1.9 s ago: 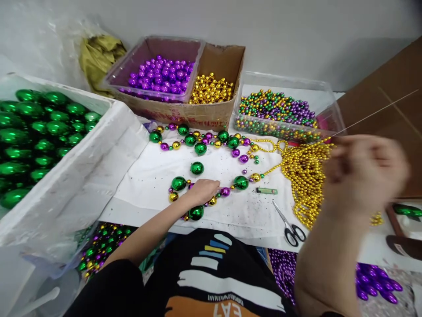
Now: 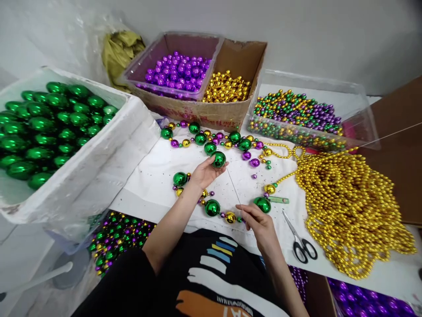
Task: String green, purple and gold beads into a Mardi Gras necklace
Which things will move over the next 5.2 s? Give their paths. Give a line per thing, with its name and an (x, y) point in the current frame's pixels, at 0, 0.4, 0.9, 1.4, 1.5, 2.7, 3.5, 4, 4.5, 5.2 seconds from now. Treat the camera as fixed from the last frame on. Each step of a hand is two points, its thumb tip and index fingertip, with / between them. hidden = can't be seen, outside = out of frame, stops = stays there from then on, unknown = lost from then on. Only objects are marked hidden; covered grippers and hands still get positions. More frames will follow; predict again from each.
large green bead: (218, 159) (218, 160) (229, 160) (229, 161) (227, 161) (272, 189) (257, 188) (242, 195) (300, 161) (239, 188)
small gold bead: (262, 159) (262, 159) (262, 159) (262, 159) (262, 159) (262, 159) (238, 158) (230, 156) (192, 129) (217, 155)
long threading needle: (233, 188) (234, 191) (238, 184) (236, 185) (235, 185) (275, 177) (258, 177) (238, 182) (237, 179) (235, 175)
left hand: (216, 156)/(218, 156) (216, 157)/(217, 156) (231, 164)/(228, 154) (231, 166)/(228, 154) (230, 166)/(226, 154) (259, 161)/(260, 162) (239, 155)/(240, 156) (230, 154)/(233, 154) (191, 127)/(197, 124) (216, 151)/(220, 152)
right hand: (241, 210)/(236, 207) (242, 212)/(237, 207) (242, 200)/(237, 196) (240, 201)/(235, 197) (240, 201)/(235, 197) (269, 202)/(267, 204) (257, 201)/(256, 203) (244, 208)/(243, 209) (291, 181)/(296, 179) (242, 201)/(242, 202)

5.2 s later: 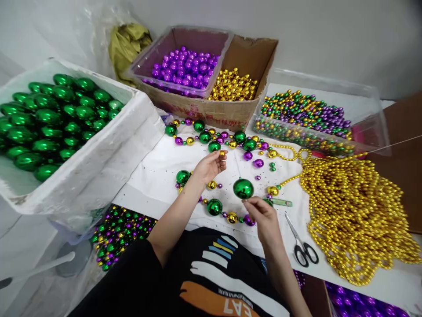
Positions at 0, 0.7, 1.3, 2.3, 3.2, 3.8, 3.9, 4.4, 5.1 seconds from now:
large green bead: (243, 188) (237, 193) (242, 185) (275, 194) (274, 187) (283, 188) (281, 189) (257, 191) (237, 198)
small gold bead: (222, 154) (226, 157) (242, 170) (280, 180) (281, 172) (290, 174) (288, 175) (259, 176) (234, 184)
medium purple bead: (258, 164) (258, 164) (258, 164) (258, 164) (258, 164) (260, 158) (260, 157) (237, 157) (228, 157)
long threading needle: (240, 175) (233, 180) (241, 176) (278, 182) (280, 174) (288, 176) (287, 176) (258, 177) (234, 184)
left hand: (221, 151)/(225, 152) (226, 152)/(229, 157) (246, 162)/(238, 172) (255, 163)/(248, 164) (247, 166)/(242, 167) (258, 165)/(270, 160) (260, 167)/(269, 165) (239, 150)/(242, 149) (225, 152)/(232, 153)
right hand: (246, 202)/(246, 202) (239, 204)/(239, 207) (241, 198)/(241, 200) (270, 206)/(267, 207) (268, 199)/(267, 199) (275, 199)/(274, 201) (275, 200)/(274, 202) (255, 203)/(254, 205) (238, 211)/(238, 213)

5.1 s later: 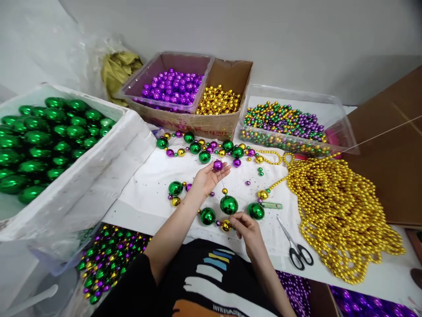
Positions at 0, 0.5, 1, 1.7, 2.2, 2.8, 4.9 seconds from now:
large green bead: (229, 205) (228, 205) (229, 205) (230, 202) (231, 201) (230, 200) (253, 201)
small gold bead: (225, 191) (224, 192) (225, 191) (227, 188) (228, 187) (226, 186) (257, 186)
medium purple bead: (218, 166) (218, 166) (218, 165) (223, 169) (224, 169) (221, 168) (258, 176)
long threading needle: (225, 191) (224, 192) (225, 192) (227, 189) (228, 189) (226, 188) (261, 188)
left hand: (214, 161)/(220, 162) (213, 161)/(220, 162) (213, 161)/(220, 162) (218, 165)/(226, 165) (221, 167)/(223, 165) (219, 164)/(218, 165) (261, 170)/(260, 170)
right hand: (230, 218)/(230, 221) (230, 218)/(230, 221) (231, 219)/(231, 221) (231, 213)/(231, 216) (233, 211)/(233, 214) (231, 210)/(231, 213) (262, 213)/(263, 214)

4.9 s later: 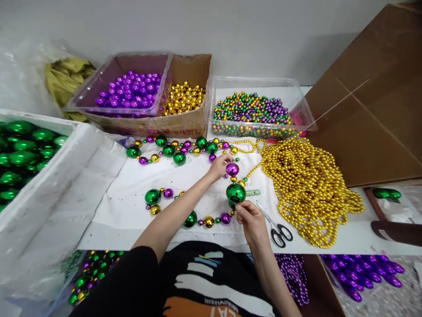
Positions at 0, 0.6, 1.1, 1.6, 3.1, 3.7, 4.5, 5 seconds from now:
large green bead: (235, 193) (226, 196) (223, 197) (199, 193) (203, 195) stops
small gold bead: (233, 179) (221, 183) (217, 184) (196, 185) (212, 194) stops
medium purple bead: (232, 169) (216, 174) (213, 175) (194, 178) (219, 199) stops
small green bead: hidden (205, 158) (206, 164) (191, 170) (225, 205) stops
medium gold bead: (233, 150) (233, 150) (233, 150) (233, 150) (224, 155) (186, 162) (183, 164) (184, 167)
long threading needle: (233, 180) (219, 184) (213, 185) (189, 170) (243, 170) (202, 180) (199, 186) (198, 187)
left hand: (234, 163)/(233, 162) (203, 156)/(208, 154) (203, 160)/(208, 162) (187, 155)/(193, 158) (224, 150)/(228, 150) (180, 156)/(187, 161) (174, 155)/(186, 161) (176, 159)/(186, 164)
right hand: (237, 205)/(238, 205) (227, 208)/(229, 208) (224, 209)/(227, 208) (210, 206)/(211, 200) (236, 194)/(234, 191) (213, 205)/(210, 198) (212, 210)/(207, 203) (210, 212)/(207, 204)

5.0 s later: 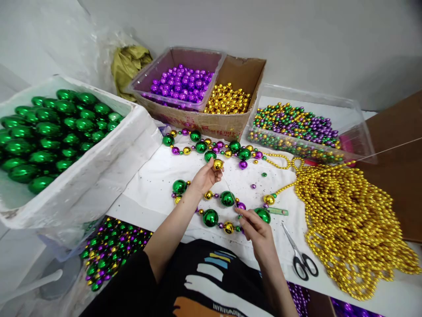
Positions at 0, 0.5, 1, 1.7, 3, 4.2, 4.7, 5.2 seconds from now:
medium gold bead: (218, 166) (227, 173) (264, 194) (272, 202) (248, 206) (240, 208) stops
small purple bead: (254, 186) (254, 186) (254, 186) (254, 186) (239, 170) (227, 169) stops
long threading needle: (230, 189) (232, 192) (266, 183) (276, 191) (247, 189) (237, 192) stops
left hand: (214, 156)/(221, 164) (224, 167)/(233, 171) (242, 173)/(241, 174) (259, 175)/(263, 177) (240, 169)/(242, 168) (226, 166)/(229, 168) stops
right hand: (240, 218)/(235, 209) (237, 213)/(234, 205) (263, 212)/(262, 209) (273, 217)/(270, 213) (253, 218)/(250, 215) (242, 222)/(240, 218) stops

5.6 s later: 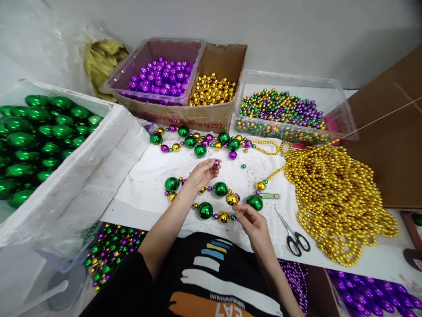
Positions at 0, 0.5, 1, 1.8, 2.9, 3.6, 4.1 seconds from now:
large green bead: (200, 151) (200, 151) (206, 154) (211, 160) (210, 160) (219, 164) (224, 167)
medium gold bead: (232, 199) (237, 194) (232, 195) (229, 200) (227, 202) (228, 195) (229, 189)
small purple bead: (217, 163) (236, 182) (230, 184) (226, 189) (223, 193) (225, 185) (226, 178)
long threading needle: (226, 183) (235, 177) (229, 177) (223, 182) (220, 186) (223, 179) (225, 175)
left hand: (217, 160)/(219, 162) (204, 151)/(201, 149) (203, 151)/(205, 149) (205, 156)/(210, 154) (203, 155)/(209, 155) (213, 163)/(215, 156) (221, 163)/(222, 158)
right hand: (235, 211)/(233, 209) (238, 203)/(238, 203) (233, 206)/(234, 205) (231, 210)/(231, 210) (230, 213)/(229, 213) (230, 205)/(230, 205) (231, 195)/(235, 195)

